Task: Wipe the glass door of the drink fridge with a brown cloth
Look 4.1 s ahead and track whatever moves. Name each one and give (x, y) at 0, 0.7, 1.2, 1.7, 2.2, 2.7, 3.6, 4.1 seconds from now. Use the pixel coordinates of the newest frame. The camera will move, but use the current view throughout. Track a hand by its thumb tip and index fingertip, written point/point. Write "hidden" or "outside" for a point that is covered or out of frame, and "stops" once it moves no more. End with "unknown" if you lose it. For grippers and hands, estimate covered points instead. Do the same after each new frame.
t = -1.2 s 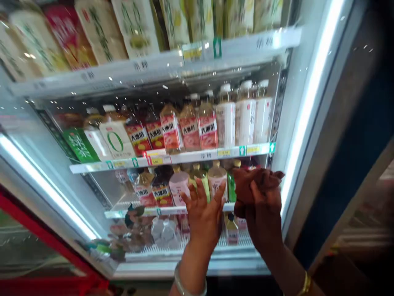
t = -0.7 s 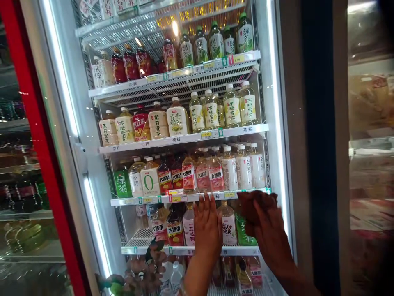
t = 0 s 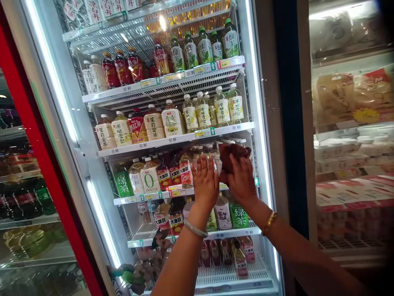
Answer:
brown cloth: (232, 160) (239, 176) (234, 176) (238, 182) (213, 165) (227, 151) (220, 143) (245, 133)
left hand: (214, 175)/(211, 158) (215, 179)/(212, 163) (214, 179)/(212, 163) (221, 185)/(224, 168) (200, 175)/(200, 158) (218, 163)/(216, 149) (213, 163)/(211, 148) (218, 144)/(218, 127)
right hand: (230, 174)/(230, 157) (234, 183)/(226, 169) (222, 183)/(225, 165) (231, 189)/(227, 174) (204, 176)/(203, 158) (220, 162)/(219, 142) (216, 149)/(214, 130) (238, 139)/(237, 120)

